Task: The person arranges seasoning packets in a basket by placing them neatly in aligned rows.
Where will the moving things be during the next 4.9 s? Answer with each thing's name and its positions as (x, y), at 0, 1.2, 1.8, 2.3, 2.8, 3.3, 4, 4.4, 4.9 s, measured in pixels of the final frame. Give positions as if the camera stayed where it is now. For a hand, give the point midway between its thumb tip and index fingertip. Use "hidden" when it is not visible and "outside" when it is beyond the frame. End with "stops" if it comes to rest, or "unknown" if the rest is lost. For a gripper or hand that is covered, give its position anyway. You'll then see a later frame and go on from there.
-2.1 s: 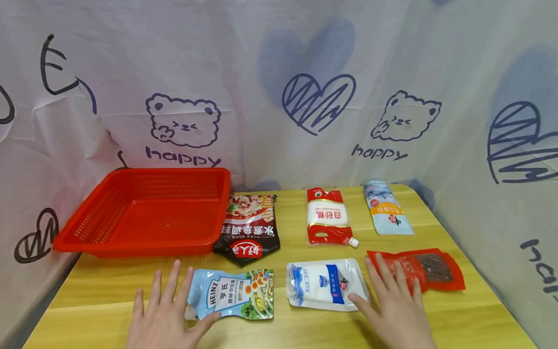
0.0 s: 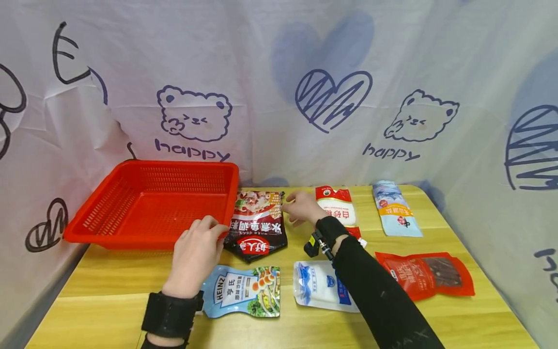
black and red fish seasoning packet: (257, 223) (259, 214) (270, 209) (276, 204) (281, 207) (282, 221) (281, 234) (277, 235) (266, 226)
left hand: (227, 233) (226, 232) (227, 232) (226, 232) (226, 232) (227, 231) (239, 199) (244, 200) (232, 197)
right hand: (281, 203) (274, 197) (285, 189) (295, 183) (302, 184) (304, 195) (300, 203) (295, 205) (293, 202)

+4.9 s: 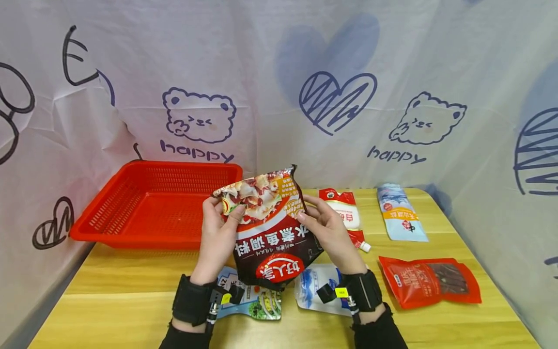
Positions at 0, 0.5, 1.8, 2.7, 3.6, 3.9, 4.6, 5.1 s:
black and red fish seasoning packet: (269, 228) (266, 217) (281, 238) (280, 231) (276, 222) (274, 228) (274, 233) (271, 214)
left hand: (235, 199) (229, 198) (255, 213) (251, 211) (245, 207) (244, 208) (245, 221) (237, 210)
right hand: (296, 204) (291, 207) (294, 223) (302, 203) (296, 211) (297, 218) (300, 213) (309, 201)

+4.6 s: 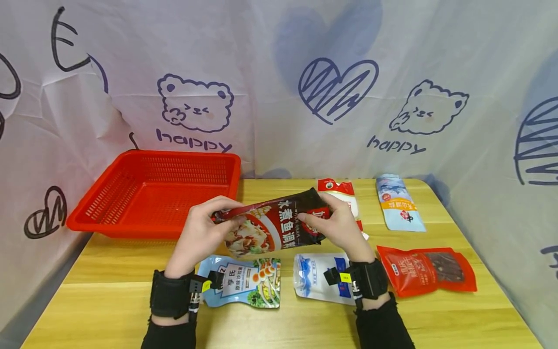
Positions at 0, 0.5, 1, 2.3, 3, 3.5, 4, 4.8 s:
black and red fish seasoning packet: (273, 224) (269, 206) (270, 198) (276, 218) (267, 221) (266, 205) (267, 207) (263, 223)
left hand: (244, 212) (235, 201) (233, 196) (252, 211) (246, 203) (240, 192) (236, 194) (253, 203)
right hand: (298, 204) (308, 193) (299, 197) (302, 208) (295, 203) (291, 200) (290, 208) (285, 217)

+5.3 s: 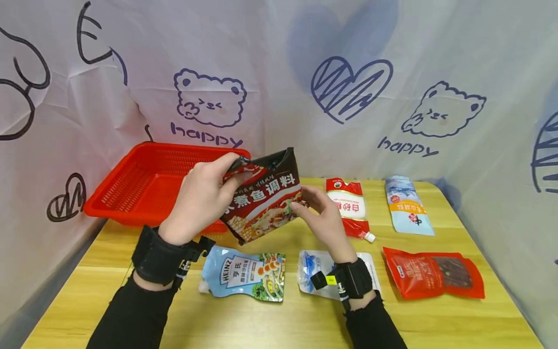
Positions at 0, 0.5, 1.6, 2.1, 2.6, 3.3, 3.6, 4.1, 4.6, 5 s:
black and red fish seasoning packet: (262, 197) (214, 157) (144, 168) (133, 171) (125, 175) (120, 172) stops
left hand: (246, 172) (198, 127) (130, 138) (115, 145) (104, 149) (173, 150) (211, 187) (231, 217) stops
right hand: (291, 194) (273, 184) (239, 198) (239, 198) (238, 198) (238, 198) (239, 199) (238, 199) (250, 196) (289, 183)

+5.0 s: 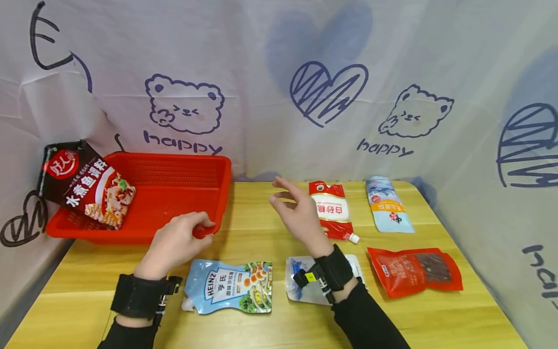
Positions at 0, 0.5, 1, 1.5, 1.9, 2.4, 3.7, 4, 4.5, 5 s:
red and white sugar pouch with spout: (330, 209) (330, 209) (330, 209) (327, 210) (327, 210) (326, 207) (302, 196) (294, 202) (277, 215) (274, 216)
left hand: (215, 229) (214, 230) (214, 231) (214, 231) (214, 230) (214, 229) (220, 220) (237, 204) (259, 194) (256, 197)
right hand: (271, 188) (330, 182) (340, 197) (332, 203) (333, 199) (335, 194) (317, 186) (308, 191) (294, 199) (291, 201)

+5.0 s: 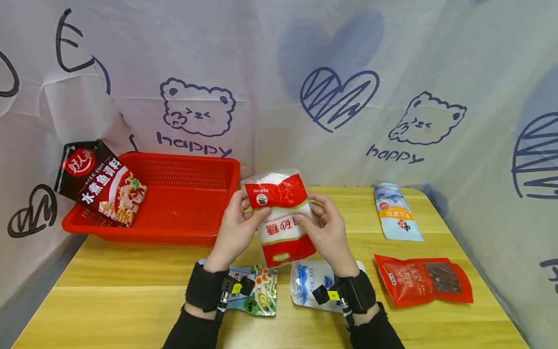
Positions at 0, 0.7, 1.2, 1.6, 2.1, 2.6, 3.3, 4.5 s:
red and white sugar pouch with spout: (281, 219) (277, 206) (279, 210) (281, 222) (281, 232) (277, 224) (274, 206) (283, 218)
left hand: (263, 200) (253, 192) (255, 194) (253, 201) (257, 209) (252, 203) (243, 194) (260, 216)
right hand: (298, 205) (295, 210) (299, 213) (301, 222) (297, 229) (307, 201) (300, 205) (309, 211)

